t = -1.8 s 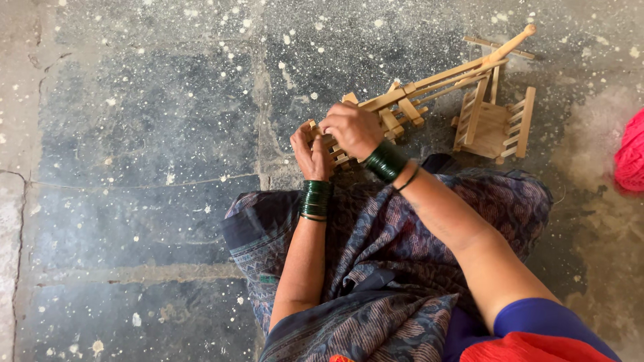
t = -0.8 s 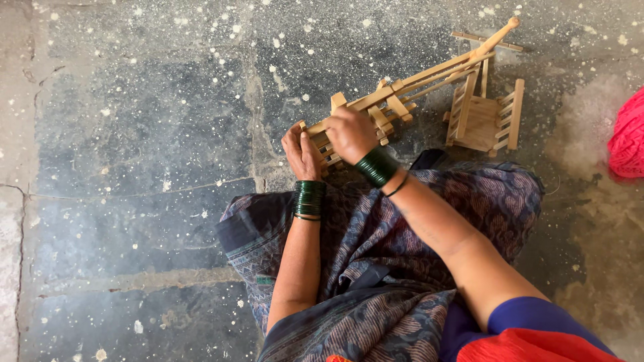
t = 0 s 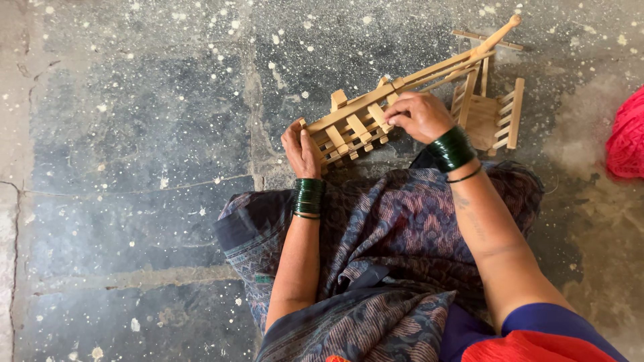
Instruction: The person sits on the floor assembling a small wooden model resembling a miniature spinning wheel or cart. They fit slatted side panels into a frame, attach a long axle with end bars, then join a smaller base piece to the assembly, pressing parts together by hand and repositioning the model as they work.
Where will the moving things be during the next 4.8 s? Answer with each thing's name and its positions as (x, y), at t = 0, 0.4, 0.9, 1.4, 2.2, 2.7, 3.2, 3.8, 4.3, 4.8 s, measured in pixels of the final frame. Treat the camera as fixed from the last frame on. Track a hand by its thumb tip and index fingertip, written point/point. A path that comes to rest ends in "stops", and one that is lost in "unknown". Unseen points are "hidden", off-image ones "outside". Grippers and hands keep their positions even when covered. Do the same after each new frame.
right hand: (388, 118)/(388, 119) (373, 101)/(374, 104) (374, 104)/(372, 107) (379, 104)/(375, 110) (397, 89)/(396, 92) (396, 94)/(396, 96) (412, 104)/(406, 111) (408, 107)/(404, 113) (406, 107)/(402, 114) (408, 88)/(408, 92)

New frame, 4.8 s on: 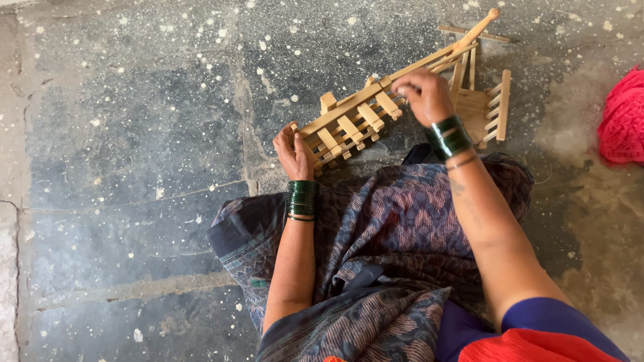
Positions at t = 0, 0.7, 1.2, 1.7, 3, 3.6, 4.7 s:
large wooden model cart with slatted sides: (353, 117) (352, 117) (344, 120) (343, 119) (323, 104) (321, 105) (311, 89)
left hand: (297, 135)/(294, 126) (297, 136)/(293, 127) (288, 138)/(279, 125) (288, 135)/(270, 125) (268, 99)/(253, 106) (333, 135)/(318, 124) (307, 149)/(313, 106)
right hand: (397, 86)/(396, 90) (378, 79)/(379, 84) (380, 90)/(381, 91) (389, 115)/(388, 98) (385, 112)/(369, 105) (376, 119)/(363, 111) (354, 118)/(340, 114)

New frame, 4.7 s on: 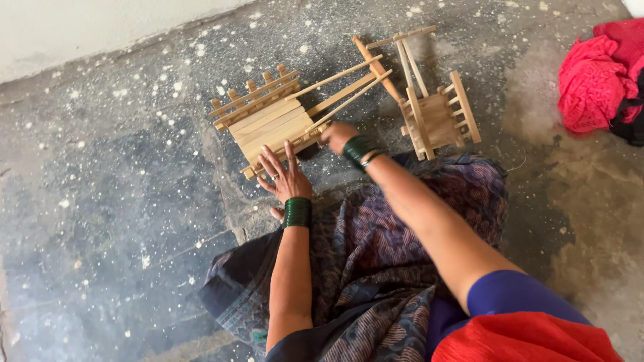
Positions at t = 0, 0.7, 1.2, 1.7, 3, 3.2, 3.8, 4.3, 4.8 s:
large wooden model cart with slatted sides: (281, 123) (282, 125) (280, 123) (280, 123) (277, 100) (278, 79) stops
small wooden model cart with peg rails: (434, 117) (435, 107) (385, 85) (331, 157) (328, 183) (331, 182) (330, 167) stops
left hand: (290, 181)/(286, 138) (308, 177)/(278, 150) (324, 159)/(282, 150) (336, 189)/(296, 175) (336, 201)/(301, 197) (338, 200)/(304, 197) (318, 175)/(289, 178) (320, 167)/(303, 170) (327, 179)/(273, 181)
right hand: (329, 141)/(315, 140) (412, 100)/(423, 99) (386, 113)/(392, 111) (341, 192)/(347, 185) (313, 111)/(315, 112) (309, 97)/(310, 93) (344, 97)/(357, 91) (336, 143)/(341, 134) (340, 144)/(332, 148)

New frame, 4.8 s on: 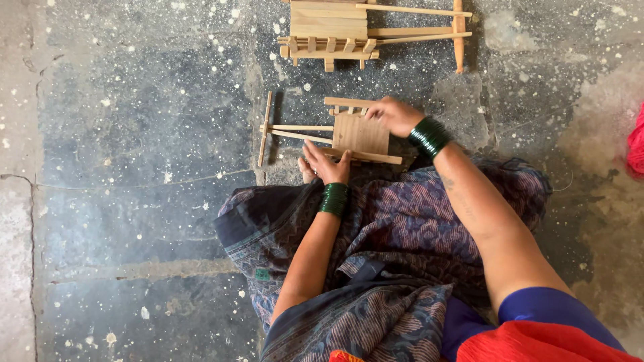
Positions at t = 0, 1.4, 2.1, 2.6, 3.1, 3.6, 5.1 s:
left hand: (353, 147)/(301, 134) (357, 177)/(343, 146) (358, 174)/(344, 145) (360, 176)/(343, 145) (358, 175)/(341, 143) stops
right hand: (377, 116)/(367, 118) (341, 133)/(338, 138) (337, 125)/(335, 130) (370, 121)/(354, 124) (349, 124)/(341, 128) (380, 127)/(373, 126) (366, 142)/(360, 146)

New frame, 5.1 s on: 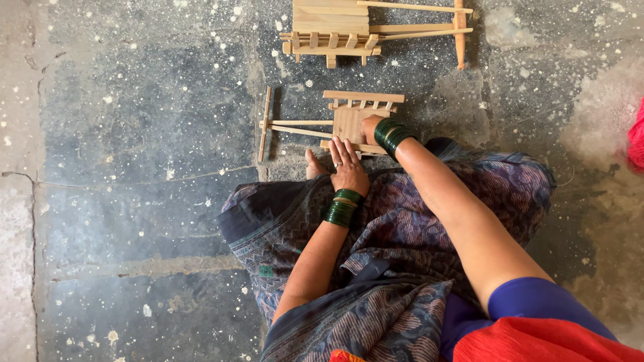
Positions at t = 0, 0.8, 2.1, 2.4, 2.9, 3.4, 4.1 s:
left hand: (358, 169)/(343, 138) (363, 170)/(342, 138) (367, 173)/(342, 138) stops
right hand: (367, 139)/(361, 143) (392, 135)/(386, 137) (379, 118)/(370, 123) (381, 123)/(382, 126) (373, 127)/(365, 127) (378, 105)/(372, 109) (332, 86)/(325, 91)

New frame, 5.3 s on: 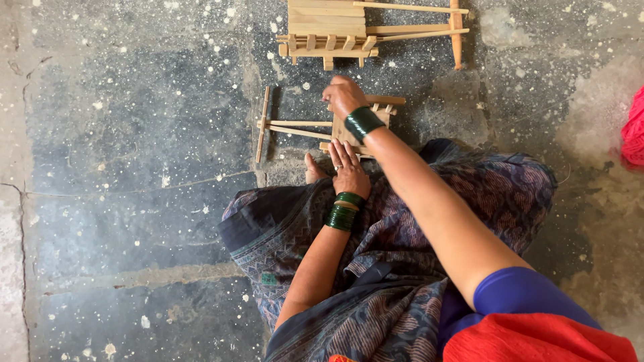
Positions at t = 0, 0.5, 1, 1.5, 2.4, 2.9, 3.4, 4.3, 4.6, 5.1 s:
small wooden model cart with peg rails: (356, 129) (355, 127) (354, 127) (356, 127) (355, 125) (357, 123) (357, 121) (357, 121) (357, 121) (343, 126)
left hand: (357, 167)/(342, 138) (355, 167)/(339, 138) (354, 167)/(339, 139) (363, 172)/(341, 140) (346, 150)/(313, 127) (351, 145)/(328, 127) (327, 140)/(321, 121) (326, 150)/(308, 122) (330, 142)/(318, 122) (333, 134)/(315, 126)
right hand: (325, 91)/(321, 97) (390, 88)/(381, 96) (317, 87)/(310, 94) (388, 88)/(381, 93) (383, 141)/(373, 147) (377, 142)/(372, 143) (341, 143)/(336, 146) (353, 141)/(347, 145) (354, 141)/(347, 141) (353, 109)/(353, 108)

